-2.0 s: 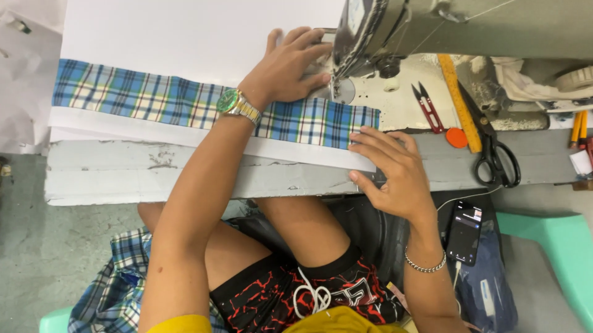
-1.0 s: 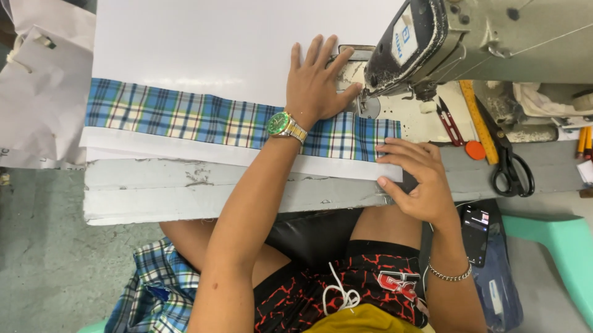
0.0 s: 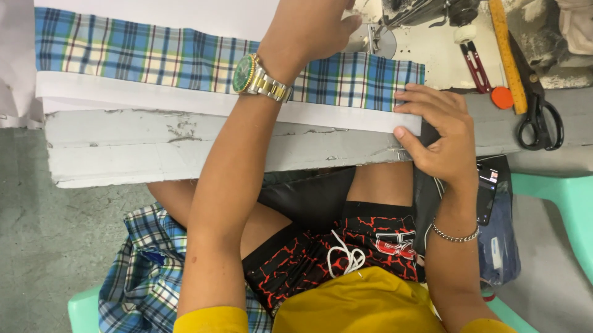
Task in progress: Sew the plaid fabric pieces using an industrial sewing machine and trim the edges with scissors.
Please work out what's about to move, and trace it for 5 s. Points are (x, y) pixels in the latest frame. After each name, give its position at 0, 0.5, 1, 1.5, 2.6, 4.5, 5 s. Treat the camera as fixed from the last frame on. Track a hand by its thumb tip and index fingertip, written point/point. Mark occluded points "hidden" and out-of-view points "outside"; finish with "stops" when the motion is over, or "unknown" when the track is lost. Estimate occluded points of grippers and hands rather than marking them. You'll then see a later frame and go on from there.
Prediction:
left hand: (356, 15)/(345, 14) (344, 30)/(334, 30) (342, 41)/(321, 45) (343, 41)/(325, 41) (343, 87)/(339, 29) (346, 79)/(344, 19) (344, 88)/(339, 35)

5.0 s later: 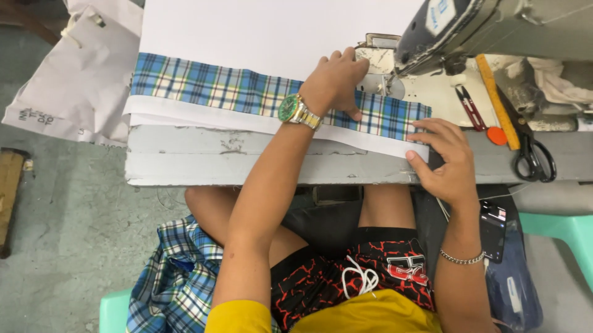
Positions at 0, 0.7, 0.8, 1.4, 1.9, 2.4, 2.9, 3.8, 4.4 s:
blue plaid fabric strip with white backing: (276, 104) (268, 101) (270, 99) (280, 95) (283, 90) (280, 89) (289, 88) (292, 81) (294, 81)
left hand: (361, 120)/(358, 80) (354, 112)/(352, 90) (364, 114)/(364, 96) (377, 140)/(377, 118) (385, 126)/(368, 122) (377, 107)/(361, 115) (377, 103)/(368, 111) (383, 104)/(377, 97) (385, 107)/(372, 101)
right hand: (408, 149)/(408, 139) (402, 148)/(393, 123) (403, 146)/(395, 123) (403, 142)/(393, 121) (404, 134)/(399, 123) (406, 116)/(395, 116) (400, 122)/(389, 109) (407, 122)/(391, 106) (412, 120)/(395, 103)

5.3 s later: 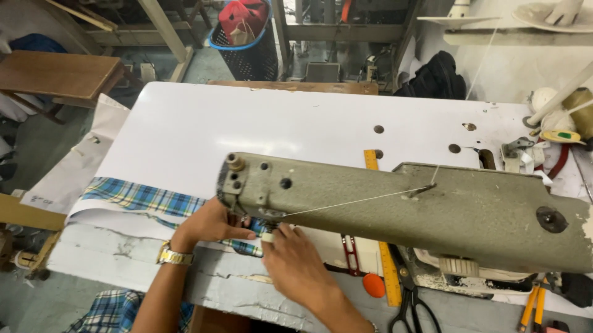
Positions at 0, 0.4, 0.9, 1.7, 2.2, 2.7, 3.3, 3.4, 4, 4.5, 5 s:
blue plaid fabric strip with white backing: (174, 205) (169, 203) (166, 201) (158, 202) (156, 210) (157, 212) (162, 213) (162, 214) (164, 219) (162, 223) (160, 223)
left hand: (256, 236)/(242, 228) (251, 241)/(243, 225) (248, 241)/(245, 221) (238, 241)/(244, 222) (230, 247)/(246, 227) (232, 247)/(251, 226) (90, 215)/(101, 206) (72, 214)/(86, 206) (57, 199)/(70, 199) (79, 184)/(92, 174) (247, 250)/(248, 237)

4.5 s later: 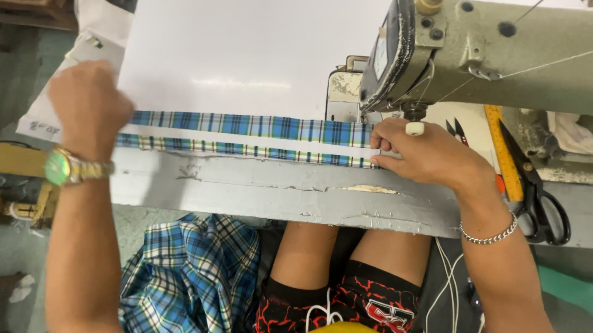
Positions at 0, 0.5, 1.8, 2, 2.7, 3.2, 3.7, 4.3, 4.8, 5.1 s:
blue plaid fabric strip with white backing: (236, 136) (235, 135) (223, 136) (225, 136) (228, 136) (227, 135) (227, 135) (228, 141) stops
left hand: (111, 96)/(123, 83) (358, 155)/(356, 141) (363, 156)/(351, 149) (361, 156)/(350, 151) (360, 154)/(356, 147) (361, 150)/(346, 152) (360, 149)/(347, 154) (356, 153)/(353, 151) (354, 144)/(341, 140) (349, 143)/(339, 142)
right hand: (380, 160)/(382, 149) (378, 158)/(383, 149) (371, 166)/(379, 154) (371, 167)/(380, 153) (372, 170)/(385, 165) (370, 169)/(382, 153) (370, 169)/(385, 160) (377, 158)/(386, 161) (369, 150)/(379, 149) (366, 154)/(369, 147)

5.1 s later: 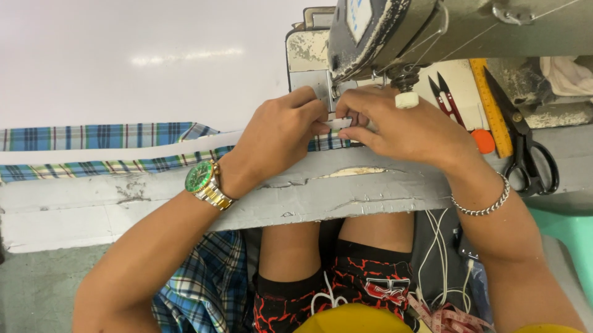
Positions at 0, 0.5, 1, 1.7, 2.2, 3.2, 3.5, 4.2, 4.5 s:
blue plaid fabric strip with white backing: (170, 148) (169, 145) (170, 144) (169, 143) (169, 144) (166, 125) (166, 123) stops
left hand: (323, 123)/(312, 124) (321, 123)/(319, 124) (318, 123)/(325, 124) (323, 125)/(335, 118) (324, 123)/(334, 125) (332, 111)/(329, 107) (330, 104)/(327, 103) (329, 110)/(330, 98) (332, 111)/(331, 98)
right hand: (345, 134)/(348, 124) (346, 137)/(352, 124) (346, 124)/(357, 126) (350, 134)/(356, 122) (350, 133)/(351, 122) (353, 129)/(348, 99) stops

